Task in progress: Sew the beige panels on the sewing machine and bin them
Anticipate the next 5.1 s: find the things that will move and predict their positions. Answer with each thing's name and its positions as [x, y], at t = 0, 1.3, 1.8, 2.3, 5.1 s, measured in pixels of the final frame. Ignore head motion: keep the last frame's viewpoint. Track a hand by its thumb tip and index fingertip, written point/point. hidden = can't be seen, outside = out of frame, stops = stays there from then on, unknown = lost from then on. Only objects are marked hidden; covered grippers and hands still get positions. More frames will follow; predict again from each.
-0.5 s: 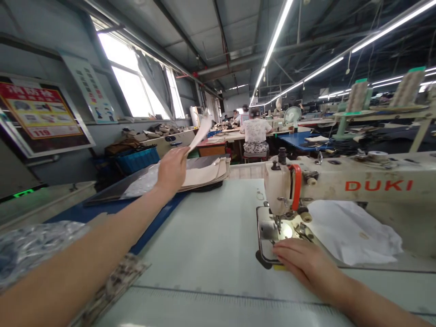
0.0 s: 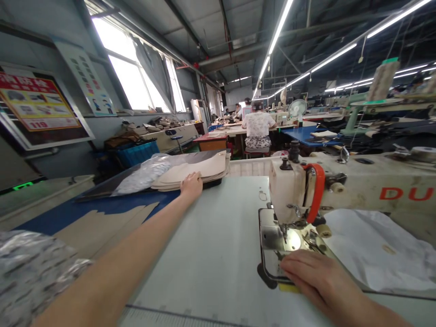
beige panel: [102, 232] [76, 239] [132, 265] [196, 296] outside
left hand: [198, 179]/[200, 174] [137, 213]/[131, 209] unknown
right hand: [289, 273]/[279, 273] [293, 273]/[283, 274] [294, 273]/[285, 273] [294, 275]/[282, 270] [284, 316]/[267, 276]

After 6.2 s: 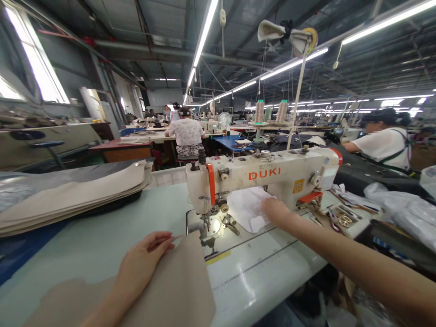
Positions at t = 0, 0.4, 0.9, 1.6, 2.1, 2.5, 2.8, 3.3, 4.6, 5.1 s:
beige panel: [142, 295] [140, 298] [137, 301] [137, 301] [124, 323] outside outside outside outside outside
small beige fabric tab: [178, 237] [179, 238] [179, 240] [179, 240] [183, 246] [185, 248] [186, 247] [186, 247] [184, 260] [185, 252]
small metal ring: hidden hidden hidden hidden [239, 221] [216, 234] [203, 244] [196, 247] hidden hidden
right hand: [260, 215]/[261, 208] [260, 213]/[260, 206] [256, 211]/[255, 203] [253, 207]/[254, 201] [243, 224]/[241, 222] [219, 240]/[219, 237] [204, 242]/[209, 241] [197, 250]/[200, 243] unknown

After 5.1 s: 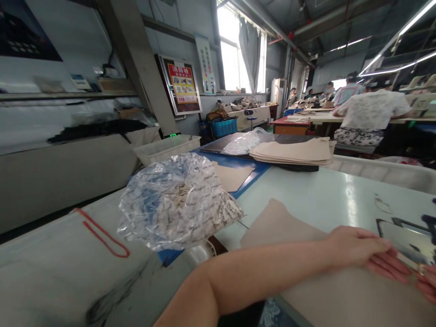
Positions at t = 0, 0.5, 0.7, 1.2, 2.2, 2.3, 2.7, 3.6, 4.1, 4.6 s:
beige panel: [324, 272] [321, 275] [322, 276] [315, 262] [319, 258] [318, 257] [324, 257] [325, 254] [310, 250] [319, 251]
small beige fabric tab: [405, 260] [399, 269] [397, 264] [399, 265] [405, 261] [401, 258] [413, 263] [414, 268] [410, 257] [420, 259]
small metal ring: hidden [403, 274] hidden hidden hidden hidden hidden hidden outside hidden
left hand: [400, 256]/[403, 265] [405, 277]/[399, 272] [389, 272]/[390, 269] [394, 266]/[391, 262] [406, 266]/[389, 256] [401, 263]/[390, 254] [413, 264]/[406, 267] [412, 269]/[405, 276] [394, 267]/[407, 256] [408, 262]/[415, 270]

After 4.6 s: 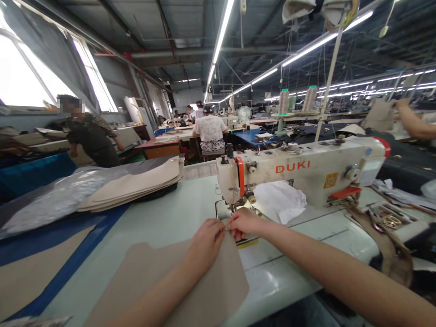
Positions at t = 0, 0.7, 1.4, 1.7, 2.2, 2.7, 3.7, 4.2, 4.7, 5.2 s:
beige panel: [174, 282] [172, 283] [177, 282] [176, 279] [176, 276] [178, 274] [177, 276] [177, 277] [188, 256] [187, 252]
small beige fabric tab: [226, 225] [231, 227] [233, 230] [231, 228] [230, 230] [230, 230] [230, 227] [231, 226] [235, 217] [235, 215]
left hand: [223, 232]/[226, 234] [225, 230]/[227, 236] [225, 230]/[228, 236] [225, 231]/[228, 236] [227, 229]/[229, 235] [230, 227]/[230, 235] [229, 229]/[230, 234] [229, 229]/[234, 231] [236, 220]/[239, 222] [235, 218]/[238, 221]
right hand: [228, 230]/[230, 232] [237, 229]/[235, 234] [243, 242]/[241, 242] [238, 245]/[238, 245] [234, 250]/[234, 252] [234, 250]/[235, 251] [233, 243]/[233, 243] [235, 242]/[235, 242] [240, 231]/[240, 231] [239, 229]/[238, 229]

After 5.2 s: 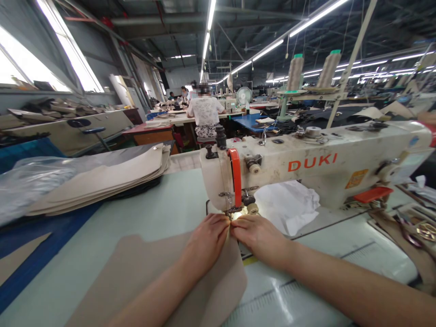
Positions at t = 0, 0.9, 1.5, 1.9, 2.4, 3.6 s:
beige panel: [163, 278] [161, 287] [164, 275] [163, 271] [164, 283] outside
small beige fabric tab: [230, 222] [229, 228] [230, 227] [229, 224] [230, 226] [201, 243]
left hand: [229, 226]/[233, 228] [227, 231]/[233, 227] [228, 230]/[233, 228] [228, 228]/[232, 228] [228, 227]/[231, 226] [192, 265]/[201, 249]
right hand: [235, 240]/[233, 239] [236, 250]/[236, 249] [235, 246]/[235, 246] [235, 245]/[235, 244] [235, 243]/[233, 244] [231, 260]/[228, 263]

